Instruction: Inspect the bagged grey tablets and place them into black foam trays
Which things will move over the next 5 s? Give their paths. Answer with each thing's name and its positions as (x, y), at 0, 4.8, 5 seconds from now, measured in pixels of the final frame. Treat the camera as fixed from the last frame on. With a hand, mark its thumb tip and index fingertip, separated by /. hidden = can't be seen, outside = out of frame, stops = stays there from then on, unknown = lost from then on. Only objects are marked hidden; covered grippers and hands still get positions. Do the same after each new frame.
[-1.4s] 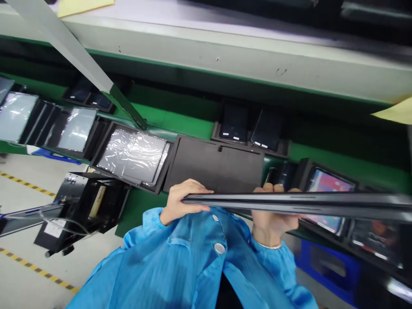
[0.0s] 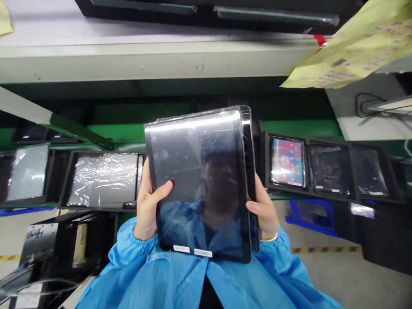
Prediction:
bagged grey tablet: (198, 185) (286, 162) (286, 162)
bagged grey tablet: (209, 179) (368, 152) (368, 152)

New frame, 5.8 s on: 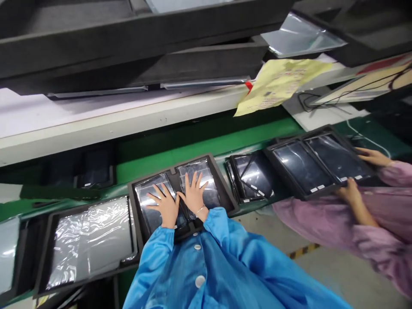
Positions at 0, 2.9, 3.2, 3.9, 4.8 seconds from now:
bagged grey tablet: (159, 204) (135, 238) (100, 241) (107, 235) (107, 235)
bagged grey tablet: (201, 185) (169, 214) (169, 210) (187, 203) (202, 210)
left hand: (177, 191)/(163, 183) (115, 243)/(114, 232) (88, 237)/(81, 234) (161, 209)/(147, 189) (164, 222)/(168, 211)
right hand: (178, 191)/(186, 174) (169, 215)/(169, 202) (177, 199)/(188, 187) (189, 199)/(193, 185) (209, 210)/(205, 207)

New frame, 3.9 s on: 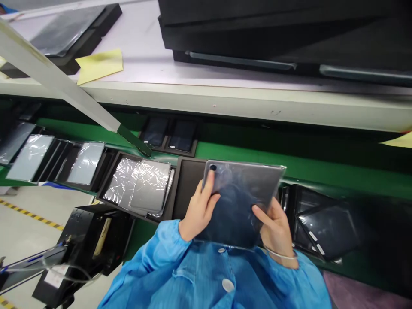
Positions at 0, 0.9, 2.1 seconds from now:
bagged grey tablet: (237, 204) (264, 225) (258, 233)
left hand: (216, 196)/(211, 171) (233, 214)/(233, 205) (227, 226)/(233, 217)
right hand: (249, 204)/(253, 191) (287, 235)/(285, 228) (330, 277)/(377, 286)

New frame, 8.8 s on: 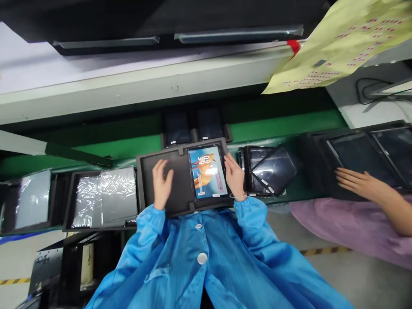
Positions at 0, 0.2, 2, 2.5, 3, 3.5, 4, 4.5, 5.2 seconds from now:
black foam tray: (185, 178) (188, 180) (277, 166) stops
bagged grey tablet: (207, 173) (207, 173) (293, 170) stops
black foam tray: (194, 126) (194, 126) (213, 131) (191, 141) (179, 182) stops
bagged grey tablet: (177, 128) (177, 128) (195, 130) (163, 140) (150, 186) (149, 186) (121, 199) (141, 193) (163, 191)
bagged grey tablet: (210, 123) (210, 123) (230, 125) (215, 131) (195, 175) (196, 173) (229, 165) (230, 173) (221, 176)
left hand: (170, 170)/(165, 163) (149, 183)/(141, 181) (181, 131)/(178, 133) (145, 159)/(144, 163) (136, 202)/(132, 199) (171, 179)/(158, 165) (115, 194)/(95, 182) (129, 187)/(123, 177) (147, 181)/(139, 170)

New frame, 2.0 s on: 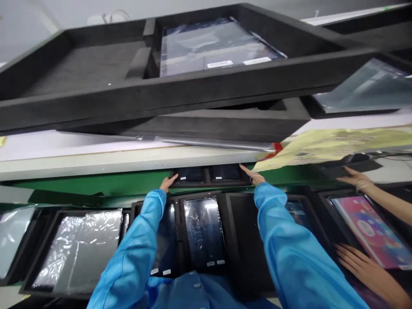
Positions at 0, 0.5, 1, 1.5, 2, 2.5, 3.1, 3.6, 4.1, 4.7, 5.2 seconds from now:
black foam tray: (209, 176) (183, 192) (167, 239) stops
bagged grey tablet: (190, 175) (150, 198) (128, 253) (129, 248) (93, 265) (112, 272) (138, 273) outside outside outside outside
bagged grey tablet: (227, 173) (207, 190) (182, 239) (185, 234) (220, 236) (220, 253) (212, 244) (211, 261) (208, 287) outside outside
left hand: (177, 173)/(175, 173) (132, 210)/(133, 211) (113, 263)/(111, 255) (159, 232)/(147, 213) (91, 251)/(74, 233) (104, 253)/(103, 235) (126, 247)/(121, 228) (124, 281)/(129, 258) outside/(131, 304) outside outside

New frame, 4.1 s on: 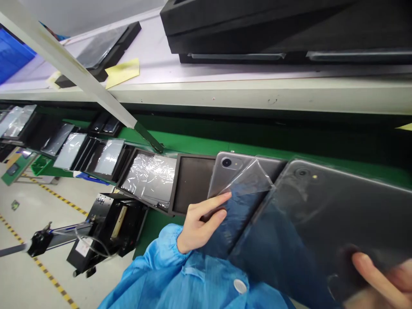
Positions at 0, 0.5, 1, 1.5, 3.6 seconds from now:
bagged grey tablet: (239, 202) (240, 204) (248, 207) (249, 206) hidden
bagged grey tablet: (290, 218) (314, 237) (305, 237) (303, 238) (268, 217)
left hand: (226, 211)/(231, 194) (228, 217)/(233, 199) (231, 220)/(236, 201) (242, 234)/(223, 184) unknown

